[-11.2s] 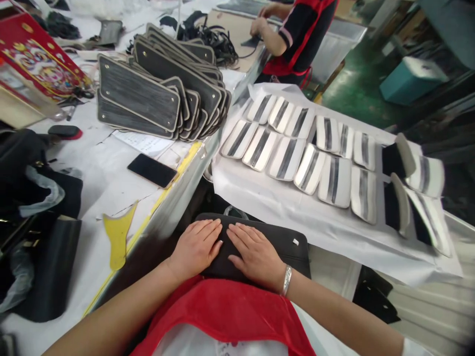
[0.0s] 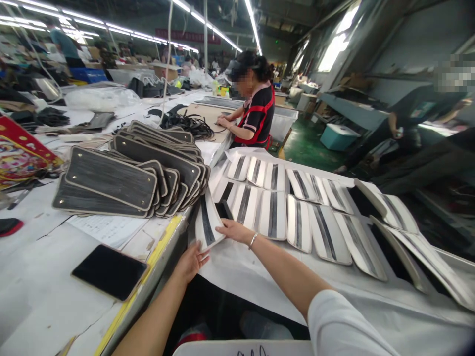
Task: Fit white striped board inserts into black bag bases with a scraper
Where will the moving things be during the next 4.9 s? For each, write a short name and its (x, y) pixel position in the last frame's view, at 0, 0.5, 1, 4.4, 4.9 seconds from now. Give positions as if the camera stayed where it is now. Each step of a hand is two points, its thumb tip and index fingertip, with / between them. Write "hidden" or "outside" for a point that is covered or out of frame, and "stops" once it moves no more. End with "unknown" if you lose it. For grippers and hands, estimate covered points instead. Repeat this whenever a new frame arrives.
white board insert with dark stripe: (207, 221) (200, 231) (200, 231) hidden (399, 244)
left hand: (200, 243)/(203, 242) (189, 254)/(188, 249) (193, 258)/(192, 251) unknown
right hand: (219, 226)/(220, 227) (249, 216)/(253, 217) (247, 215)/(250, 217) outside (424, 318)/(383, 279)

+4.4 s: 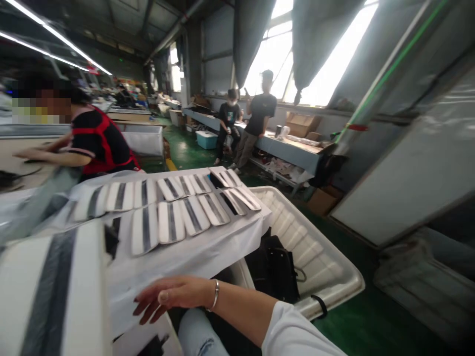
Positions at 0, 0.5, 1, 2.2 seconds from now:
white board insert with dark stripe: hidden (98, 214) (87, 276) (70, 287)
white slotted mold with handwritten numbers: (148, 341) (148, 341) outside outside
right hand: (167, 297)/(143, 305) (114, 246)/(119, 235) (98, 277)/(110, 276) (83, 293)/(82, 289)

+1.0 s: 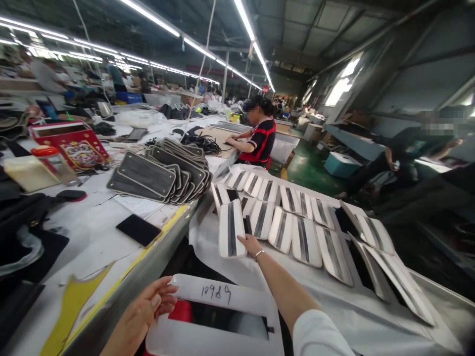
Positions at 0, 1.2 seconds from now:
white slotted mold with handwritten numbers: (217, 316) (198, 282)
left hand: (159, 292)/(168, 279) outside
right hand: (236, 236)/(239, 240) (227, 238)/(225, 234)

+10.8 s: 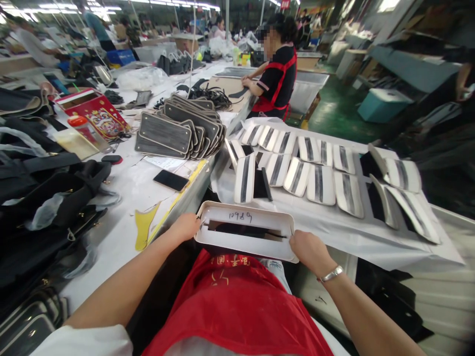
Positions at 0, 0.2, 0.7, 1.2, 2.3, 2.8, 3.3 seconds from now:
white slotted mold with handwritten numbers: (246, 230) (247, 232) (246, 232) (241, 233) (243, 235) (243, 233) (237, 234)
left hand: (199, 220)/(196, 227) (198, 222)/(197, 231) (203, 224)/(198, 235) (198, 236)/(194, 246) (203, 217)/(200, 228) (200, 219)/(197, 228) (203, 234)/(197, 234)

